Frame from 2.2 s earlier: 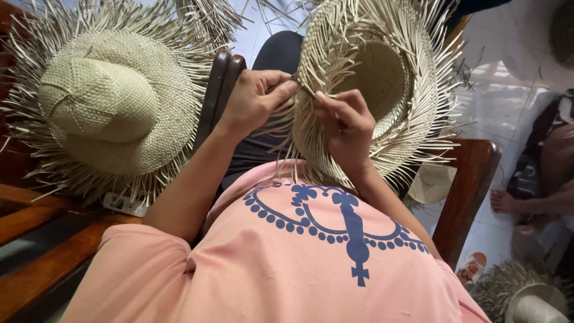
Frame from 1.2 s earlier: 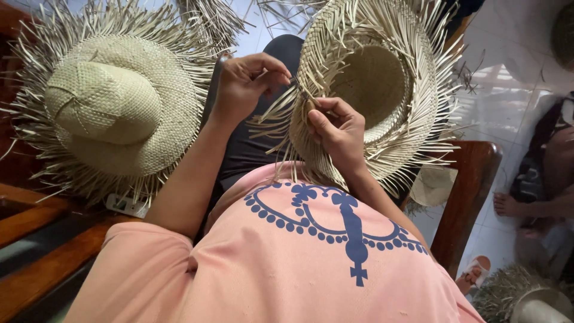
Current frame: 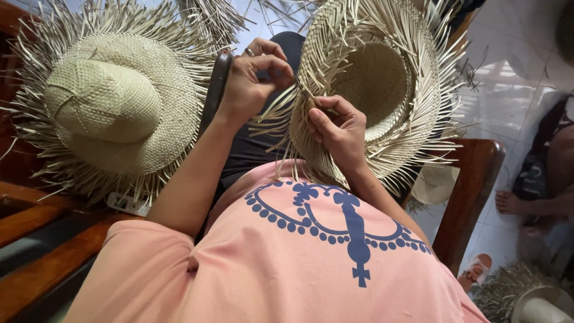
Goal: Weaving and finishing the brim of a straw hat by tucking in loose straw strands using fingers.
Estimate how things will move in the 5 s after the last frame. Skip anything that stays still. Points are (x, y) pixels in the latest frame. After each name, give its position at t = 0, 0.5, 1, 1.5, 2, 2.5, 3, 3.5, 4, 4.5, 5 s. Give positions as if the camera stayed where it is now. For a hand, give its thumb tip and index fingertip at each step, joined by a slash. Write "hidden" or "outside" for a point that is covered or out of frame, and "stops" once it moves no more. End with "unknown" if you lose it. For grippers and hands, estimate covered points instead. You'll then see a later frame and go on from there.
small wooden-handled metal weaving tool: (311, 100) (312, 100) (308, 103) (306, 106) (304, 107) (308, 106) (311, 110) (308, 111) (314, 118) (313, 117) (325, 117)
left hand: (288, 78)/(292, 76) (292, 77)/(298, 72) (287, 68)/(290, 74) (286, 83)/(283, 81) (289, 88)/(292, 89) (292, 84)/(298, 85) (294, 87)/(300, 83) (295, 81)/(295, 77) (293, 81)/(297, 77) (293, 83)/(295, 81) (297, 91)/(299, 82)
right hand: (311, 111)/(313, 107) (311, 112)/(313, 105) (308, 116)/(312, 103) (308, 117)/(314, 105) (309, 119)/(308, 108) (318, 130)/(308, 108) (319, 136)/(308, 109) (317, 138)/(309, 113) (322, 141)/(313, 119) (318, 141)/(311, 116) (323, 134)/(324, 103)

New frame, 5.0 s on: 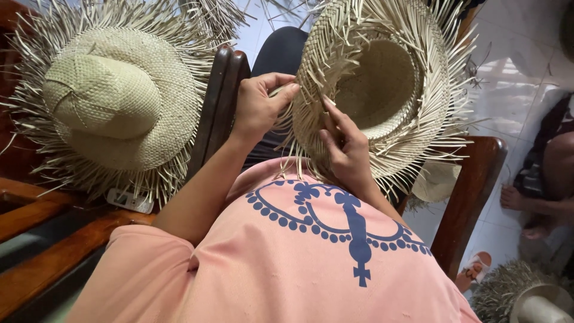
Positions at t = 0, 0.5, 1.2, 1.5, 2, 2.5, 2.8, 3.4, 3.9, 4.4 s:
small wooden-handled metal weaving tool: (326, 112) (343, 118) (329, 84) (333, 83) (323, 104) (322, 109) (322, 108) (321, 104) (317, 97) (318, 97)
left hand: (297, 86)/(299, 77) (296, 59)/(300, 71) (305, 75)/(303, 77) (300, 80)/(304, 79) stops
right hand: (323, 130)/(324, 98) (333, 129)/(336, 131) (307, 90)/(319, 103) (315, 89)/(324, 102) (331, 124)/(333, 103) (328, 121)/(326, 107) (329, 123)/(326, 107) (326, 120)/(325, 101) stops

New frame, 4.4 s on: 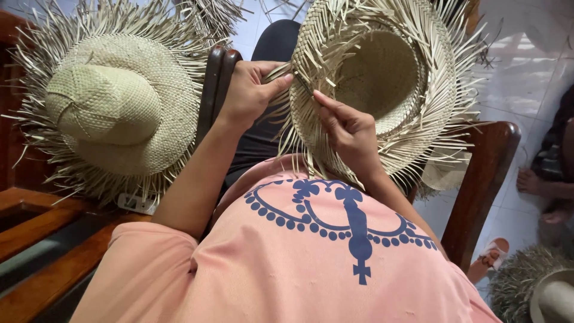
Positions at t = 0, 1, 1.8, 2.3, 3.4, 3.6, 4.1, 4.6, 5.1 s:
small wooden-handled metal weaving tool: (313, 94) (315, 94) (309, 94) (309, 94) (309, 94) (310, 94) (309, 95) (305, 97) (302, 89)
left hand: (294, 77)/(300, 66) (294, 70)/(297, 70) (278, 71)/(287, 74) (291, 69)/(297, 77) (290, 72)/(291, 68) (292, 74)/(291, 69) (292, 72)/(282, 59) (287, 62)/(278, 66) (294, 79)/(298, 82)
right hand: (321, 113)/(318, 94) (316, 107)/(320, 97) (309, 105)/(314, 97) (309, 103)/(314, 97) (311, 104)/(316, 98) (311, 104)/(316, 98) (310, 105)/(315, 99) (308, 108)/(313, 98) (315, 106)/(301, 87)

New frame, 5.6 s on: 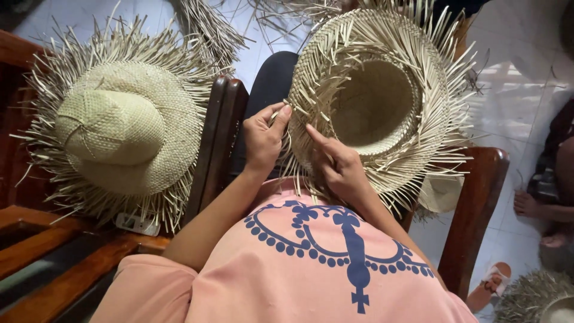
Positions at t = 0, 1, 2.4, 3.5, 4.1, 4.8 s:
small wooden-handled metal weaving tool: (308, 127) hidden (357, 139) (312, 126) (310, 126) (308, 122)
right hand: (318, 155)/(307, 130) (346, 149)/(350, 151) (341, 138)/(341, 137) (323, 147)/(316, 126) (322, 149)/(313, 126) (314, 144)/(311, 123)

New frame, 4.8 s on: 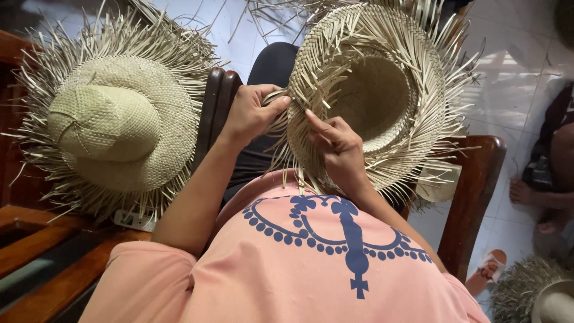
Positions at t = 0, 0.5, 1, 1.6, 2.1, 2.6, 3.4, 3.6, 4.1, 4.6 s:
left hand: (285, 104)/(290, 102) (288, 99)/(294, 98) (285, 93)/(295, 96) (286, 100)/(293, 105) (267, 77)/(283, 82) (285, 96)/(285, 104) (286, 93)/(286, 89) (286, 91)/(286, 90) (272, 85)/(264, 86) (289, 97)/(288, 97)
right hand: (312, 135)/(309, 113) (312, 131)/(307, 110) (311, 130)/(308, 108) (311, 124)/(310, 108) (304, 122)/(312, 107) (302, 122)/(308, 109) (302, 123)/(307, 111) (304, 126)/(309, 116) stops

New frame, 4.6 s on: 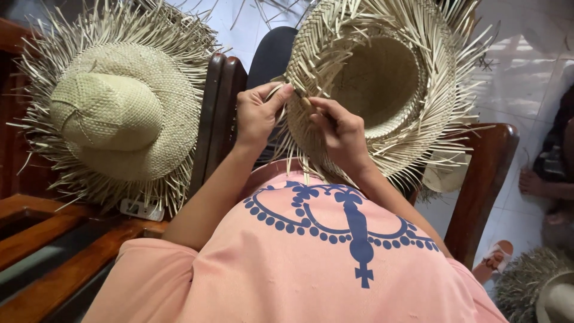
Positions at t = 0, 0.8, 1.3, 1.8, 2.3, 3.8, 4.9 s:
small wooden-handled metal weaving tool: (305, 101) (319, 119) (320, 122) (324, 129) (353, 123) (323, 100) (319, 99)
right hand: (310, 115)/(306, 99) (336, 141)/(324, 120) (337, 142)/(324, 123) (333, 141)/(324, 122) (345, 129)/(347, 130) (331, 122)/(329, 100) (329, 119)/(323, 99)

